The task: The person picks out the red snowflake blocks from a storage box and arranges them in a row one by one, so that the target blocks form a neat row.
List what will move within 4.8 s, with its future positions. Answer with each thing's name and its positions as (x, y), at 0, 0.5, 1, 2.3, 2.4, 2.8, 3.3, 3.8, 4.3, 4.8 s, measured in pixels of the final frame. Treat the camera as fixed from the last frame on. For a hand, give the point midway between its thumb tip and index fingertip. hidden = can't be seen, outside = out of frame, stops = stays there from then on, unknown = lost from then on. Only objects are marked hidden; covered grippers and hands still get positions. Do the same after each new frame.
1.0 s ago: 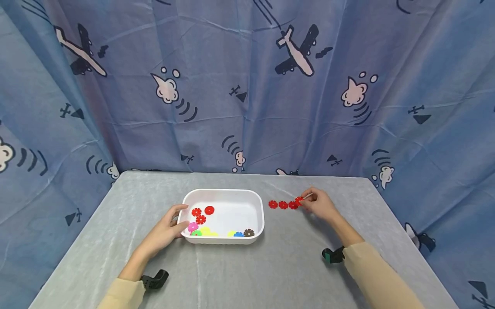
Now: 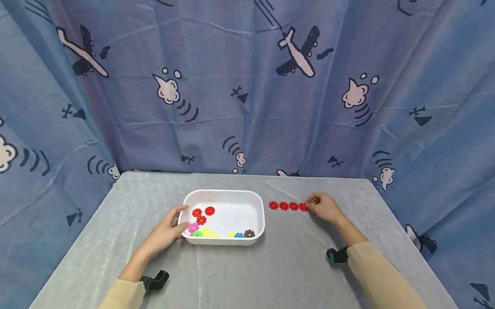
right hand: (315, 203) (306, 192) (283, 190) (229, 200) (227, 201) (220, 205) (219, 210) stops

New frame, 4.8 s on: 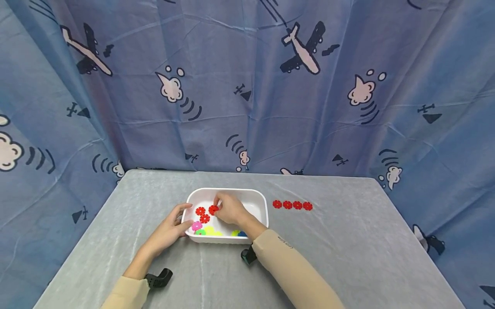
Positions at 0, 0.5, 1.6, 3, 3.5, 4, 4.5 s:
red snowflake block: (213, 209) (213, 209) (236, 208) (317, 198) (318, 205) stops
right hand: (224, 210) (224, 209) (247, 209) (327, 197) (327, 203) (329, 203) (324, 192)

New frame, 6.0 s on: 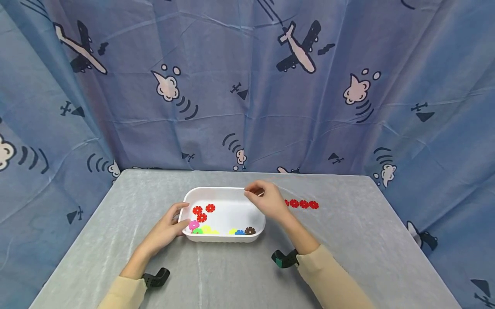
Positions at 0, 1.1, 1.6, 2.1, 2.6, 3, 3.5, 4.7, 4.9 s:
red snowflake block: (210, 208) (210, 208) (210, 208) (209, 209) (210, 210) (210, 211) (211, 209) (221, 205) (227, 202)
right hand: (254, 192) (224, 202) (221, 207) (219, 209) (220, 212) (220, 211) (221, 209) (231, 205) (237, 202)

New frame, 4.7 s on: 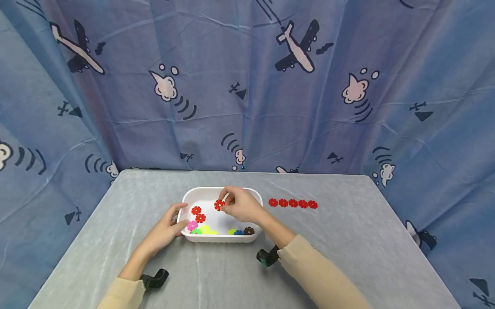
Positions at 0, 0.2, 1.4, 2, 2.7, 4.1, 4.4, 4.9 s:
red snowflake block: (220, 205) (226, 202) (288, 206) (315, 198) (323, 203) stops
right hand: (230, 205) (236, 202) (298, 206) (325, 197) (333, 201) (328, 188) (317, 185) (291, 185)

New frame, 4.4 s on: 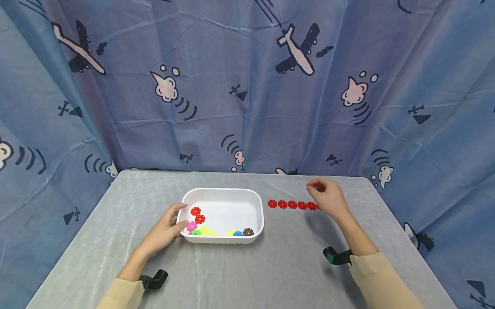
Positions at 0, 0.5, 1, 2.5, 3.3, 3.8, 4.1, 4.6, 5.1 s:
right hand: (316, 186) (291, 187) (264, 193) (211, 211) (210, 220) (211, 218) (212, 217) stops

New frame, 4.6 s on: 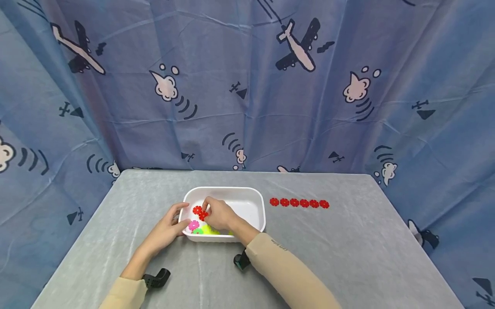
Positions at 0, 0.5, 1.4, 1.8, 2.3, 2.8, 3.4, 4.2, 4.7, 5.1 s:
red snowflake block: (203, 215) (203, 214) (234, 205) (263, 202) (291, 196) (315, 190) (335, 201) stops
right hand: (214, 215) (215, 213) (245, 205) (273, 202) (302, 196) (326, 189) (344, 200) (345, 202) (329, 191) (302, 188)

